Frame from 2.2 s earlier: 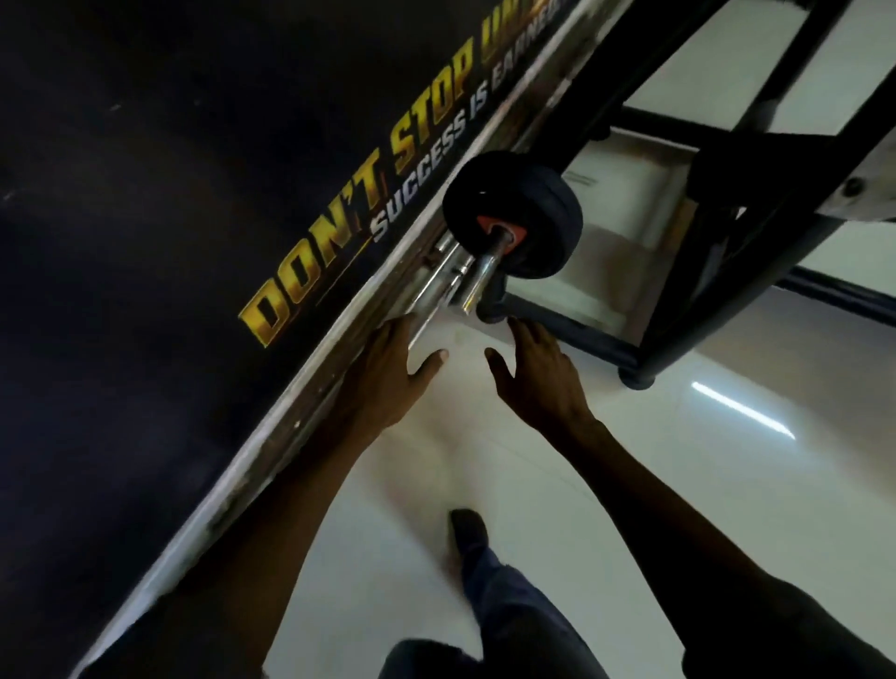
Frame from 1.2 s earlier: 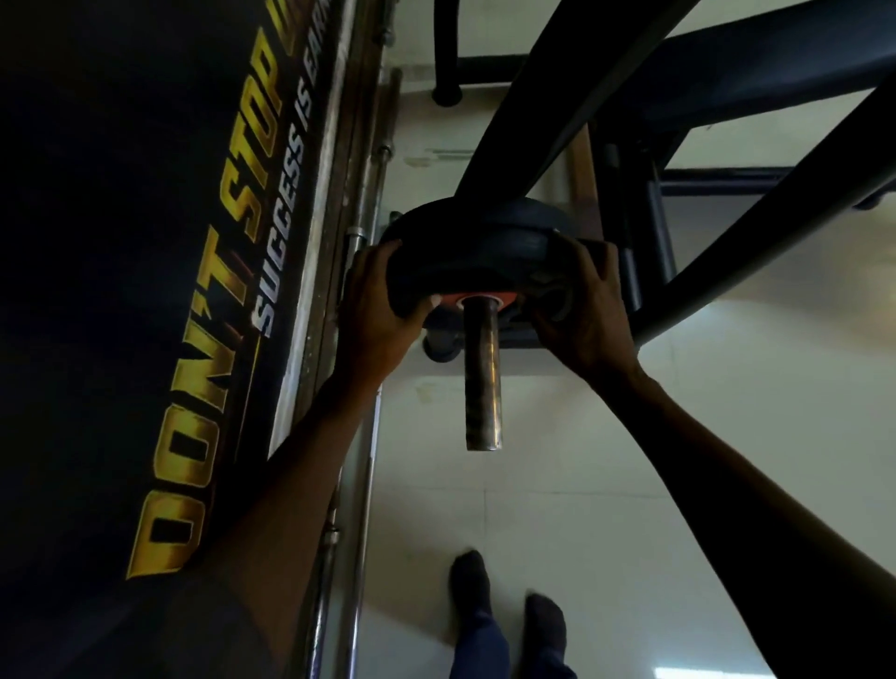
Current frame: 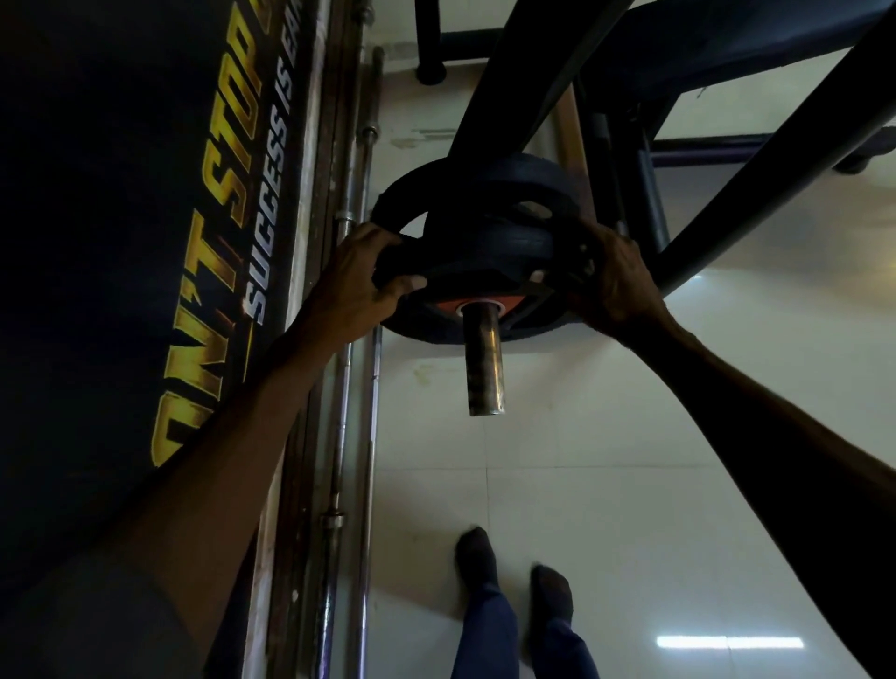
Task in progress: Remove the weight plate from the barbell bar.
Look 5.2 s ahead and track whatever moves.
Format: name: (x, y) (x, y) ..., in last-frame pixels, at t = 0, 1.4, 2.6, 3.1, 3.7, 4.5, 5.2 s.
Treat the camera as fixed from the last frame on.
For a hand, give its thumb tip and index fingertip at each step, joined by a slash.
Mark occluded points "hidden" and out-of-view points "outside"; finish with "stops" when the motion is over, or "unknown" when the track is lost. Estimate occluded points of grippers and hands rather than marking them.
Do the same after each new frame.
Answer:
black weight plate with orange center: (480, 284) outside outside outside outside outside outside

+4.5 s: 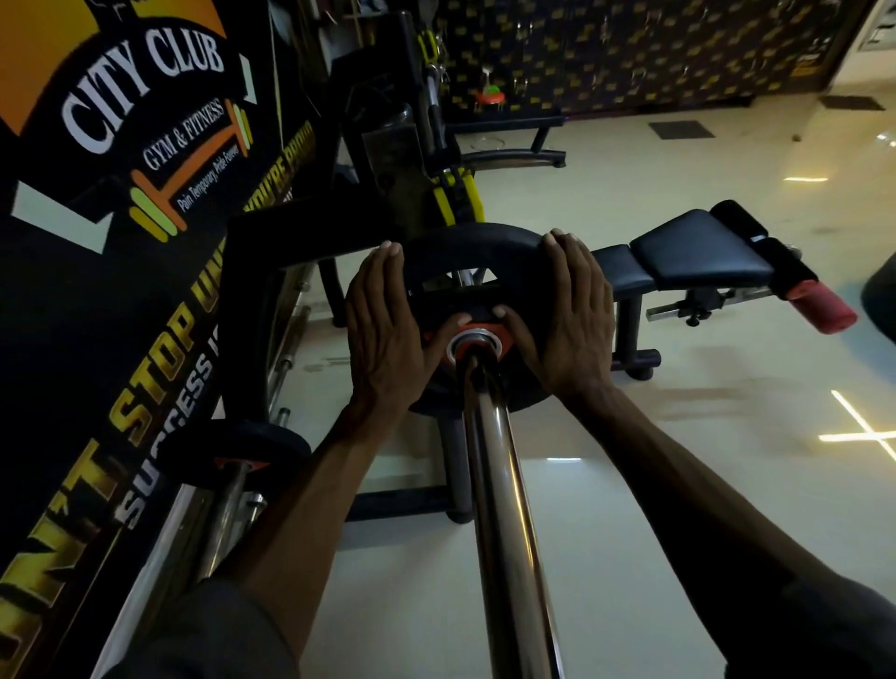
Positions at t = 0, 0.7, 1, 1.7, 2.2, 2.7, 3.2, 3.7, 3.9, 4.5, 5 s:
black weight plate with orange center: (235, 455) (235, 455) (235, 455) (235, 455) (229, 448) (226, 454) (197, 544) outside outside outside outside
left hand: (458, 309)/(385, 249) (355, 570)/(320, 507) (184, 663)/(164, 585) (134, 510)/(126, 476) (179, 444)/(182, 431) (169, 452)/(176, 447) (130, 550)/(143, 532) outside outside outside outside
right hand: (501, 303)/(556, 238) (497, 586)/(517, 525) (320, 649)/(351, 573) (189, 504)/(213, 465) (228, 438)/(243, 414) (234, 450)/(246, 431) (219, 545)/(224, 519) outside/(171, 669) outside outside outside

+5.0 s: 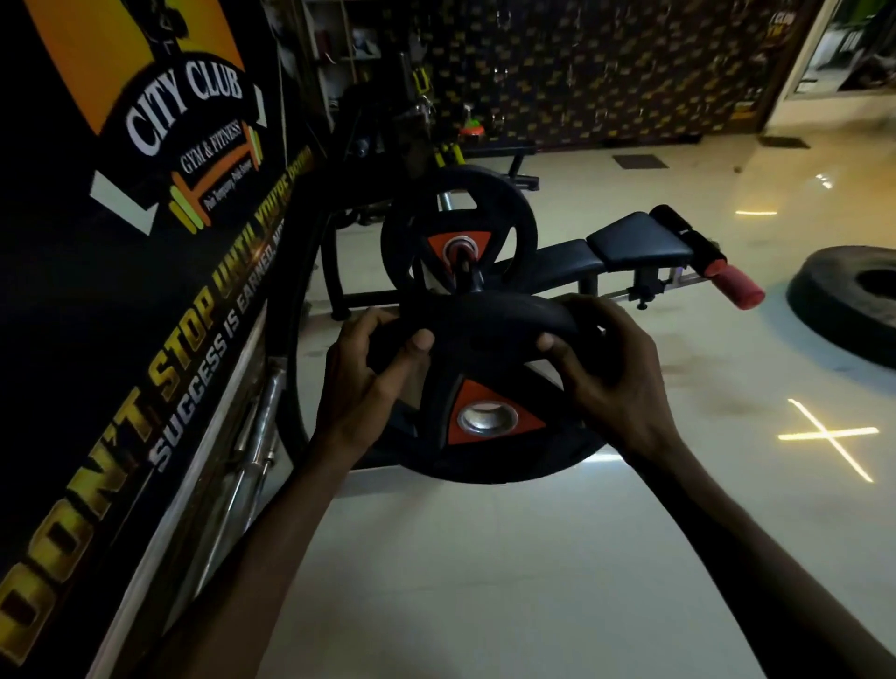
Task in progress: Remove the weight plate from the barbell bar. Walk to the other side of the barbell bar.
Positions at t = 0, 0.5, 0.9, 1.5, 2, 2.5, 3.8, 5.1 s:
black weight plate with orange center: (483, 392) (497, 349) (491, 309) (467, 244) (466, 235) (473, 245) hidden hidden
left hand: (424, 331)/(411, 334) (448, 291)/(428, 297) (472, 296)/(426, 251) (450, 240)/(411, 196) (445, 226)/(411, 182) (441, 321)/(409, 280) outside/(845, 432) outside
right hand: (542, 336)/(552, 310) (546, 293)/(552, 267) (512, 296)/(537, 245) (475, 237)/(505, 186) (472, 221)/(499, 174) (518, 309)/(533, 264) outside outside

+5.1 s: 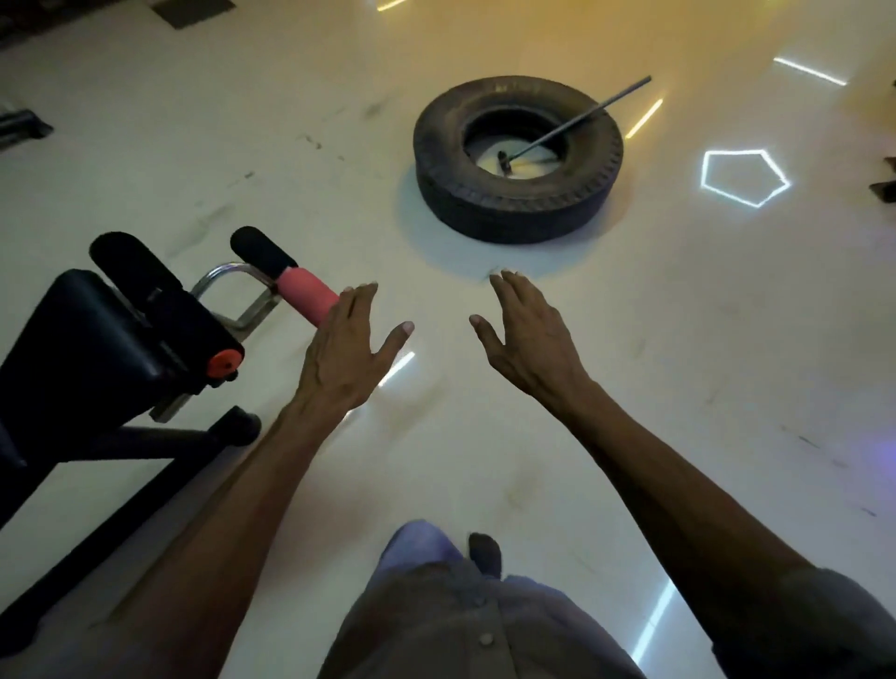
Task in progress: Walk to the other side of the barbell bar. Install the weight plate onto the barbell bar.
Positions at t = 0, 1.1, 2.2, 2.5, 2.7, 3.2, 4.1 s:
left hand: (405, 322)/(369, 285) outside outside outside outside outside outside
right hand: (478, 316)/(499, 275) outside outside outside outside outside outside

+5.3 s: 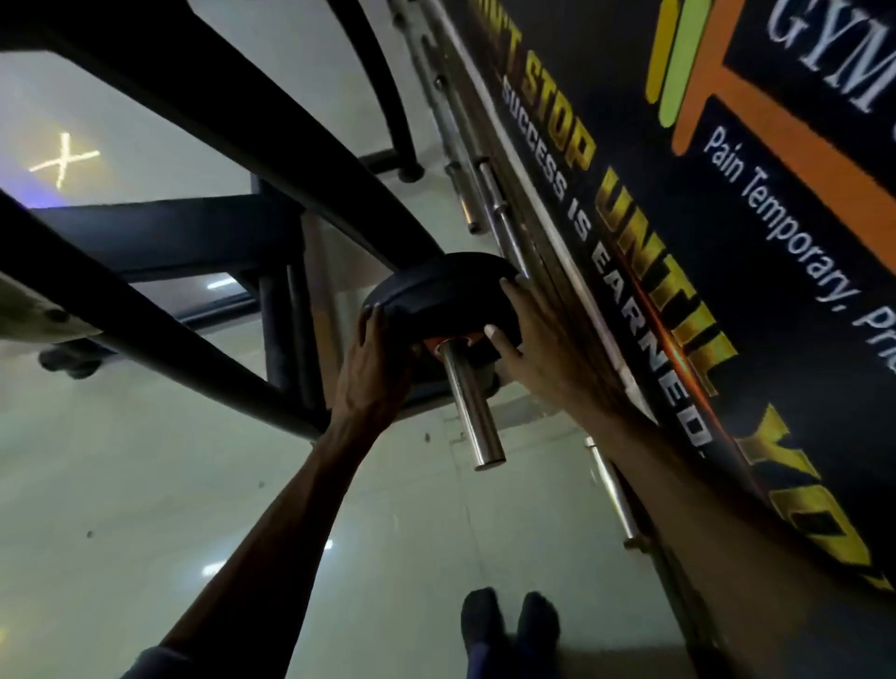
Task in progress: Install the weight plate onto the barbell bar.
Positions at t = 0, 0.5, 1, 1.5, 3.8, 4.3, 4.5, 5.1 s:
black weight plate with orange center: (448, 322) (453, 329) (464, 367) (490, 504) outside outside outside outside
left hand: (411, 351)/(391, 307) (414, 344)/(391, 333) (416, 374)/(400, 365) (431, 513)/(419, 488) unknown
right hand: (491, 324)/(509, 277) (488, 326)/(497, 291) (492, 353)/(506, 318) (534, 500)/(548, 448) unknown

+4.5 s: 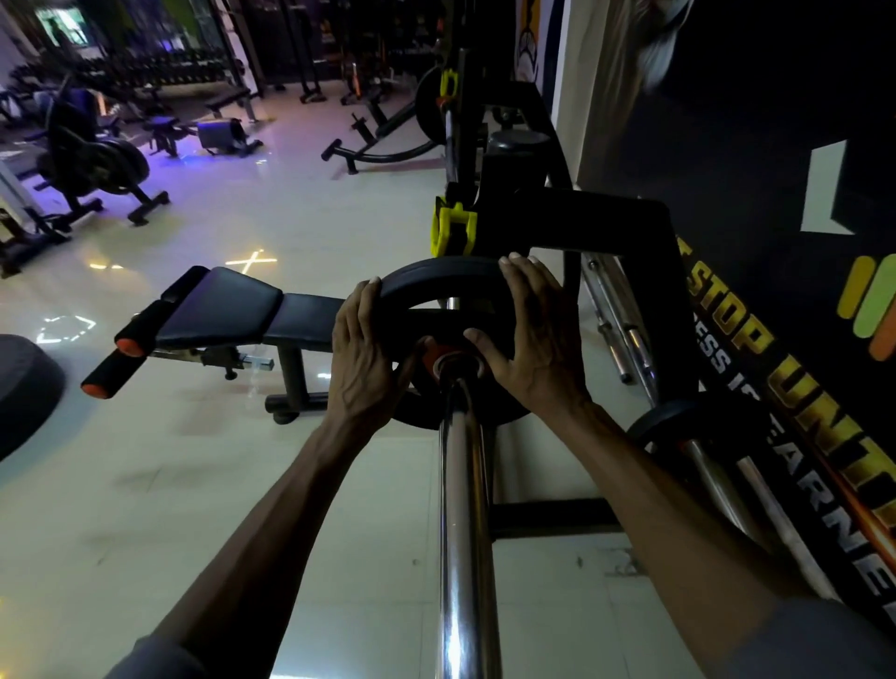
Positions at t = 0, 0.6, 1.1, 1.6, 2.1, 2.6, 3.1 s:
black weight plate with orange center: (457, 395) (453, 343) (453, 343) (453, 343) hidden hidden hidden
black weight plate with orange center: (686, 427) (686, 427) (686, 427) (686, 427) (686, 427) (692, 429) (714, 466)

